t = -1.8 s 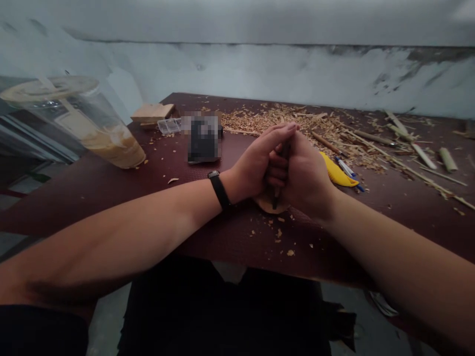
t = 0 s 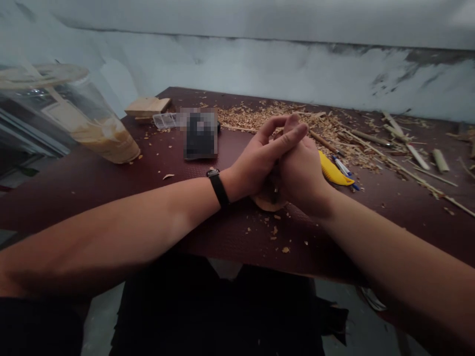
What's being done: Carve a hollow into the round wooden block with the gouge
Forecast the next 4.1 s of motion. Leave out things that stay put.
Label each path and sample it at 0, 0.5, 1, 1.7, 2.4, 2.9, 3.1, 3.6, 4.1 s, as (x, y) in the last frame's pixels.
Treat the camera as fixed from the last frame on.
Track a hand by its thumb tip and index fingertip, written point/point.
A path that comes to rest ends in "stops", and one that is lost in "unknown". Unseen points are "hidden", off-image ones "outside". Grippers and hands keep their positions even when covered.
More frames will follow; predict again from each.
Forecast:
dark metal carving gouge: (276, 186) (274, 200) (280, 184) (274, 191) (277, 179) (272, 187) (270, 192) (268, 195) (271, 189)
left hand: (304, 123)/(295, 130) (303, 141)/(281, 148) (309, 122)/(295, 132) (310, 128)/(304, 138) (308, 121)/(286, 138) (299, 124)/(306, 129) (304, 131)/(306, 136) (289, 139)/(278, 149) (302, 134)/(294, 141)
right hand: (276, 111)/(274, 141) (270, 124)/(266, 154) (280, 108)/(272, 137) (284, 109)/(272, 140) (272, 114)/(269, 141) (280, 114)/(266, 137) (280, 110)/(272, 141) (256, 127)/(266, 150) (268, 117)/(275, 144)

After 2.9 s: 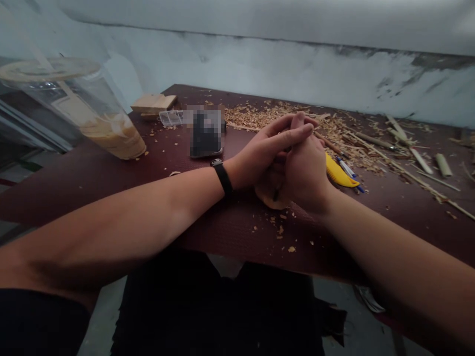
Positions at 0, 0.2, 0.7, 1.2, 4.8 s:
left hand: (309, 124)/(315, 130) (314, 131)/(315, 136) (298, 139)/(286, 149) (312, 134)/(302, 141) (308, 121)/(300, 137)
right hand: (289, 114)/(274, 136) (291, 110)/(280, 140) (265, 126)/(274, 149) (278, 117)/(283, 143) (302, 100)/(287, 141)

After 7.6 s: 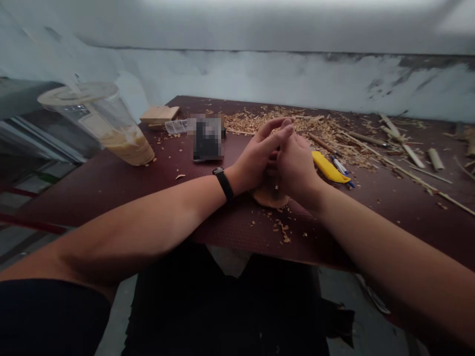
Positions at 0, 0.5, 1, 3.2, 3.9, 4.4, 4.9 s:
left hand: (292, 124)/(291, 124) (291, 137)/(287, 147) (291, 150)/(280, 154) (287, 139)/(272, 151) (297, 119)/(295, 131) (300, 119)/(295, 133) (290, 128)/(290, 141)
right hand: (280, 109)/(274, 141) (269, 139)/(267, 143) (259, 148)/(268, 159) (262, 141)/(263, 154) (280, 108)/(270, 129) (281, 105)/(271, 133) unknown

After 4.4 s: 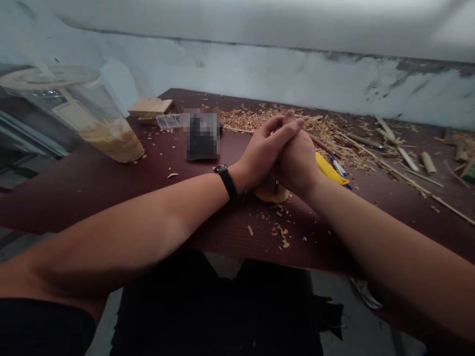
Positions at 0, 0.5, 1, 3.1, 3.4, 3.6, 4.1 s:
dark metal carving gouge: (277, 180) (276, 184) hidden (272, 185) (273, 194) (275, 189) (275, 181)
left hand: (303, 118)/(297, 133) (291, 127)/(291, 141) (287, 133)/(269, 148) (289, 129)/(278, 146) (284, 141)/(273, 149) (294, 130)/(287, 143) (296, 118)/(299, 128)

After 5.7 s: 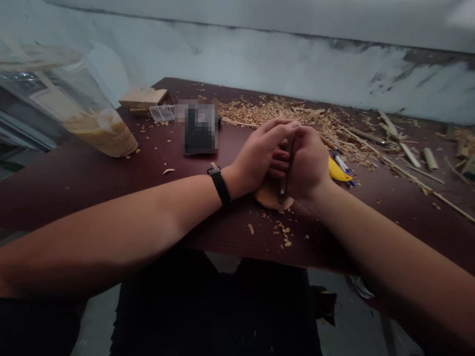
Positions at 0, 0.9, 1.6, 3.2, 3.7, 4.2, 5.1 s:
dark metal carving gouge: (287, 171) (283, 185) (276, 186) (282, 186) (283, 190) (282, 188) (283, 196)
left hand: (303, 120)/(294, 130) (313, 121)/(310, 124) (291, 122)/(289, 133) (308, 122)/(305, 128) (322, 120)/(308, 125) (311, 117)/(305, 128) (297, 135)/(297, 146)
right hand: (282, 124)/(286, 141) (283, 118)/(286, 140) (272, 125)/(272, 141) (278, 121)/(275, 137) (281, 115)/(278, 136) (279, 122)/(283, 130) (265, 137)/(270, 152)

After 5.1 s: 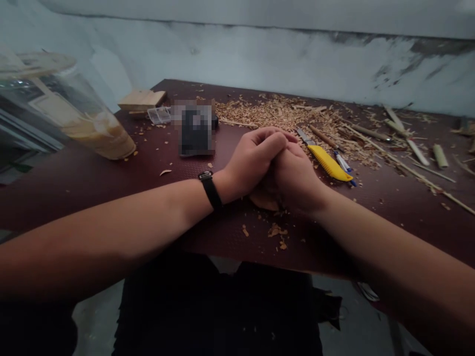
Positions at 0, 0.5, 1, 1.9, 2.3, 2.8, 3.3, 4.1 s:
dark metal carving gouge: (279, 198) (277, 177) (277, 180) (276, 179) (275, 181) (274, 186) (274, 185) (274, 182)
right hand: (260, 137)/(265, 153) (274, 96)/(277, 144) (276, 106)/(279, 141) (276, 102)/(273, 132) (271, 110)/(270, 132) (270, 131)/(271, 143) unknown

